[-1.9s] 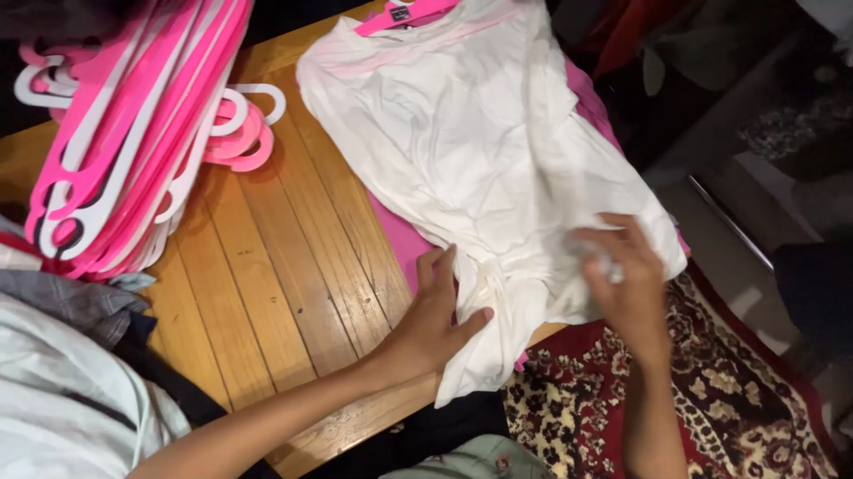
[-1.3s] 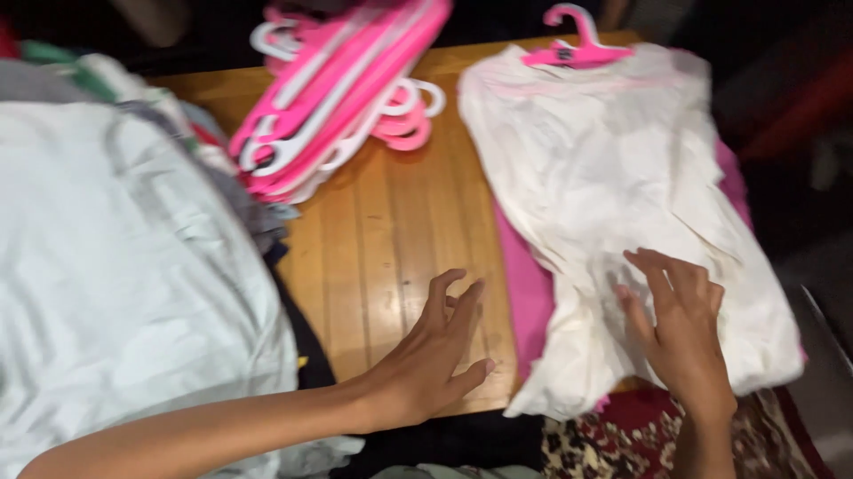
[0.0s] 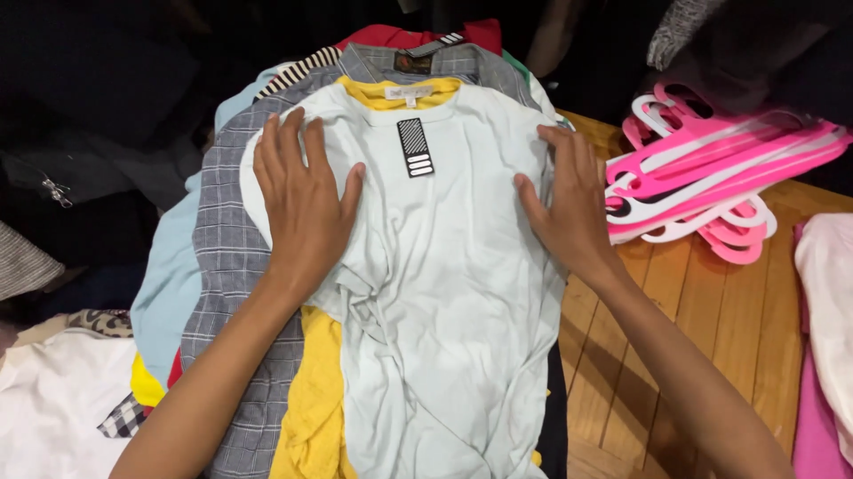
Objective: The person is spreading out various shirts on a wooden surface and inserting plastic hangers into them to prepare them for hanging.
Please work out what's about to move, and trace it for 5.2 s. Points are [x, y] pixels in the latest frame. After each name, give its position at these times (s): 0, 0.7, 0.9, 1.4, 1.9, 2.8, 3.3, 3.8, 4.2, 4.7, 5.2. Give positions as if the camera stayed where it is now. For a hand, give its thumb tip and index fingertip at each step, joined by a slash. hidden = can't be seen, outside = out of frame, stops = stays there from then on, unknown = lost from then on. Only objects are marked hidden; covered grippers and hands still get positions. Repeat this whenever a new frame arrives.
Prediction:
pale blue long-sleeved shirt: [433, 273] [451, 290] [453, 306] [461, 351] [568, 369] [584, 410] [575, 402] [611, 333] [605, 325] [617, 324] [617, 335]
left hand: [358, 169]/[320, 128] [334, 196]/[288, 130] [354, 260]/[330, 228] [434, 282]/[449, 260] [608, 267]/[615, 258] [619, 339]/[669, 315] [606, 397]/[630, 398] [677, 366]/[672, 364] [654, 391]/[647, 361] [652, 354]/[648, 354] [634, 267]/[641, 272]
right hand: [522, 178]/[539, 133] [581, 149]/[578, 149] [606, 181]/[597, 185] [651, 347]/[651, 338] [830, 362]/[819, 326] [750, 376]/[736, 317] [704, 419]/[735, 431] [741, 380]/[744, 385] [698, 397]/[702, 390] [770, 359]/[760, 354] [744, 386]/[751, 362]

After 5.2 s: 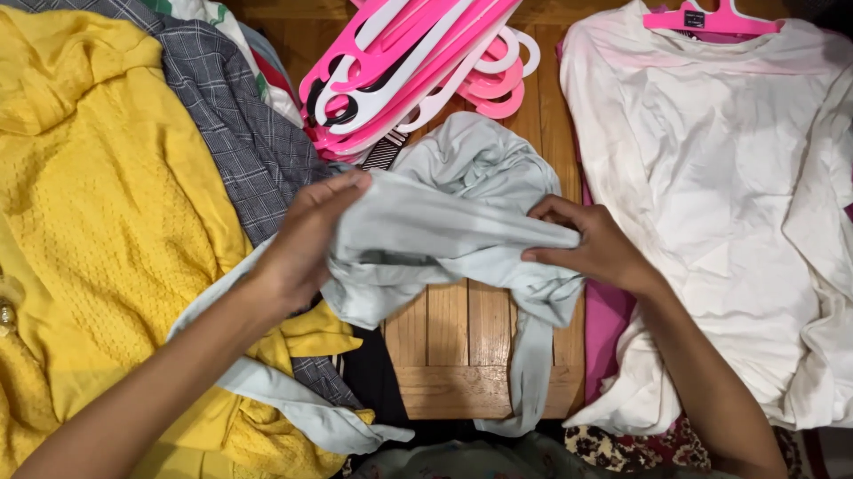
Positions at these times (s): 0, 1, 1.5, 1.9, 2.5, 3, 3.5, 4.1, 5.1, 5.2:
pale blue long-sleeved shirt: [446, 226] [459, 231] [454, 231] [452, 229] [473, 234] [444, 216] [471, 215] [475, 220] [448, 233] [447, 232]
pink plastic hanger: hidden hidden [435, 15] outside [459, 33] [559, 251] [592, 268] [537, 335] [535, 302] [547, 282]
left hand: [367, 185]/[384, 184] [398, 261]/[399, 218] [374, 90]/[407, 46] [391, 65]/[373, 70] [432, 139]/[403, 132] [502, 329]/[469, 324] [455, 233]/[458, 217] [434, 185]/[435, 178] [459, 313]/[505, 289] [454, 336]/[508, 308]
right hand: [525, 254]/[528, 226] [595, 182]/[589, 170] [552, 195]/[550, 183] [553, 196]/[549, 181] [591, 175]/[588, 165] [599, 182]/[597, 157] [610, 248]/[603, 215] [556, 321]/[553, 294] [541, 276]/[552, 259] [544, 273]/[548, 231]

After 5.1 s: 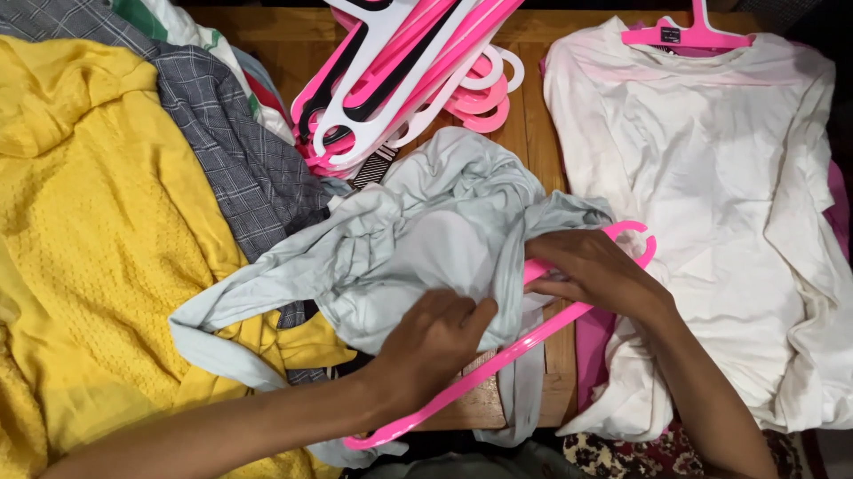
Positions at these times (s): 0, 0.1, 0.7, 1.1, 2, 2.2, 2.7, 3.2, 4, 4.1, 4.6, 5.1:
pale blue long-sleeved shirt: [433, 246] [433, 246] [425, 248] [426, 247] [429, 253] [428, 254] [462, 259] [490, 218] [517, 193] [509, 199] [512, 215] [514, 229]
pink plastic hanger: [520, 313] [532, 292] [534, 285] [539, 291] [522, 311] [515, 312] [482, 272] [536, 238] [585, 193] [584, 193] [587, 189] [581, 195]
left hand: [446, 325]/[490, 300] [441, 348]/[493, 319] [431, 327]/[488, 310] [437, 333]/[469, 297] [435, 319]/[453, 283] [482, 318]/[496, 283] [477, 357]/[522, 324] [443, 211]/[462, 202] [391, 213]/[413, 176] [402, 216]/[430, 192] [453, 304]/[487, 295] [470, 223]/[466, 212]
right hand: [525, 286]/[536, 270] [529, 283]/[532, 243] [521, 281]/[518, 223] [520, 278]/[512, 230] [518, 281]/[524, 236] [515, 274]/[518, 235] [552, 238]/[553, 203] [602, 210]/[614, 177] [627, 189]/[659, 171] [631, 190]/[657, 172] [639, 197]/[645, 180] [641, 198]/[647, 179]

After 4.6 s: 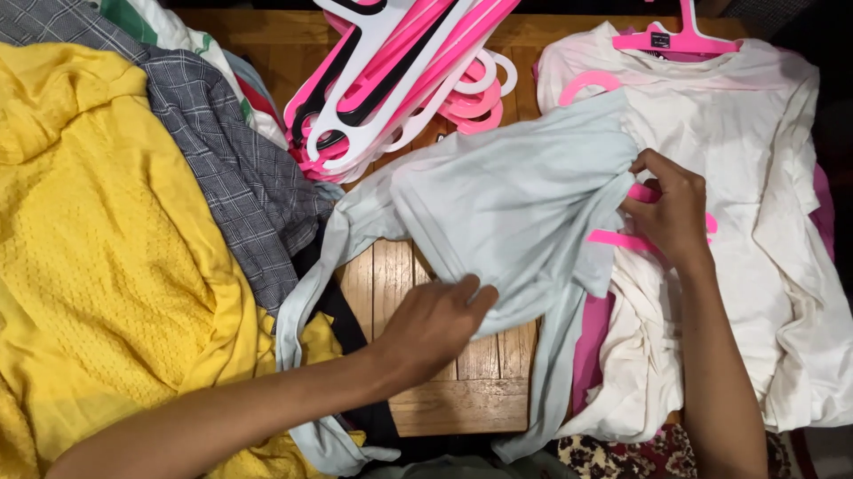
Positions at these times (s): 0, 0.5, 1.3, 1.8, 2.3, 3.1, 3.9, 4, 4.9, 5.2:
pale blue long-sleeved shirt: [507, 220] [508, 234] [503, 229] [506, 234] [506, 240] [507, 255] [516, 262] [515, 262] [521, 269] [517, 275]
pink plastic hanger: [580, 193] [574, 200] [564, 199] [567, 199] [559, 198] [540, 187] [549, 187] [548, 188] [541, 202] [537, 208]
left hand: [448, 310]/[483, 301] [465, 230]/[461, 218] [391, 197]/[403, 201] [411, 302]/[461, 293] [433, 236]/[444, 246] [448, 314]/[468, 309] [367, 237]/[381, 207] [385, 234]/[371, 244] [452, 226]/[450, 216] [463, 229]/[469, 233]
right hand: [631, 201]/[637, 185] [633, 202]/[639, 184] [626, 202]/[637, 192] [634, 209]/[635, 183] [618, 200]/[632, 196] [617, 199]/[626, 189] [629, 200]/[647, 196] [631, 198]/[648, 196] [615, 204]/[635, 198] [612, 203]/[628, 203]

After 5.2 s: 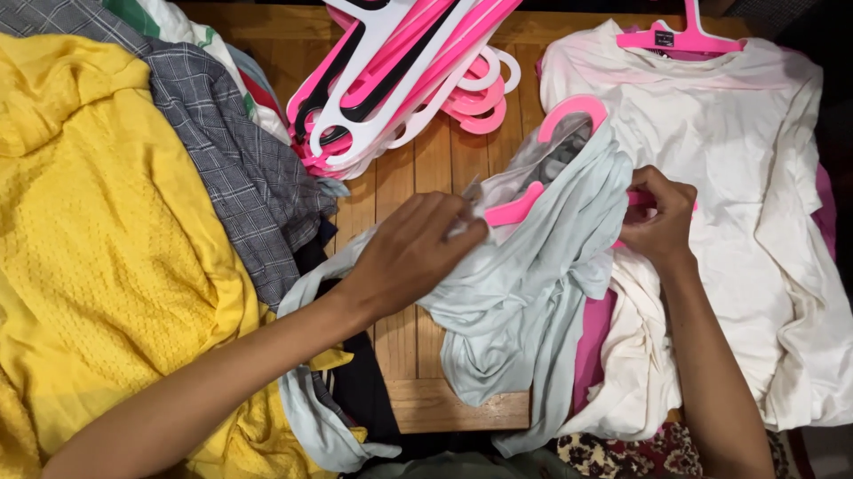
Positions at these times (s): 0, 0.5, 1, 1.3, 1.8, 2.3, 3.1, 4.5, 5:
pale blue long-sleeved shirt: [520, 273] [517, 273] [502, 269] [516, 241] [522, 234] [525, 237] [527, 230] [521, 247] [531, 240]
pink plastic hanger: [540, 206] [538, 207] [485, 222] [480, 194] [485, 192] [488, 194] [484, 186] [492, 197] [495, 194]
left hand: [467, 227]/[473, 230] [462, 234]/[439, 228] [403, 254]/[389, 252] [374, 231]/[357, 222] [381, 232]/[366, 232] [382, 226]/[370, 225] [384, 226]/[372, 225] [384, 229]/[383, 224] [387, 229]/[374, 228]
right hand: [615, 201]/[630, 202] [618, 202]/[630, 199] [594, 196]/[591, 190] [685, 166]/[688, 150] [704, 175]/[691, 151] [657, 152]/[670, 149] [718, 156]/[703, 162] [658, 157]/[641, 167] [742, 156]/[722, 163]

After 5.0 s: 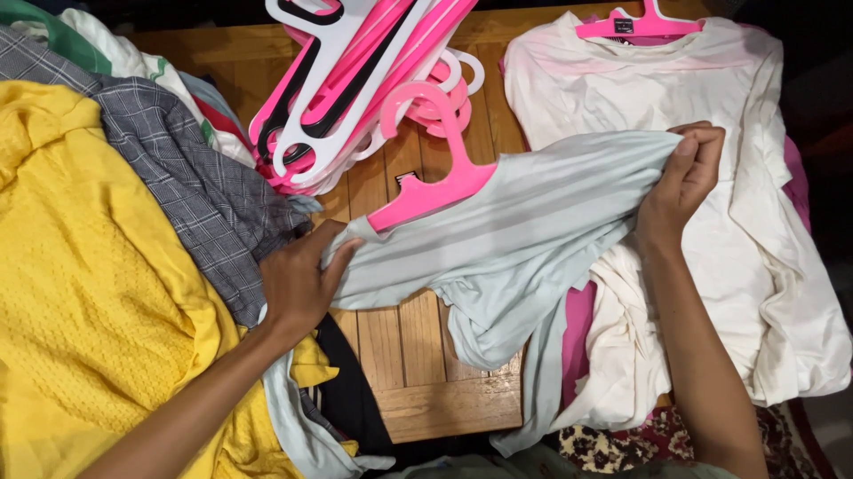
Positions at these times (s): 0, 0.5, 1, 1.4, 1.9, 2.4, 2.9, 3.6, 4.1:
right hand: [697, 139]/[680, 147] [700, 136]/[690, 145] [654, 144]/[643, 176] [650, 139]/[636, 142] [615, 142]/[644, 121] [662, 168]/[640, 175] [645, 155]/[666, 144] [708, 159]/[691, 160] [634, 148]/[628, 138]

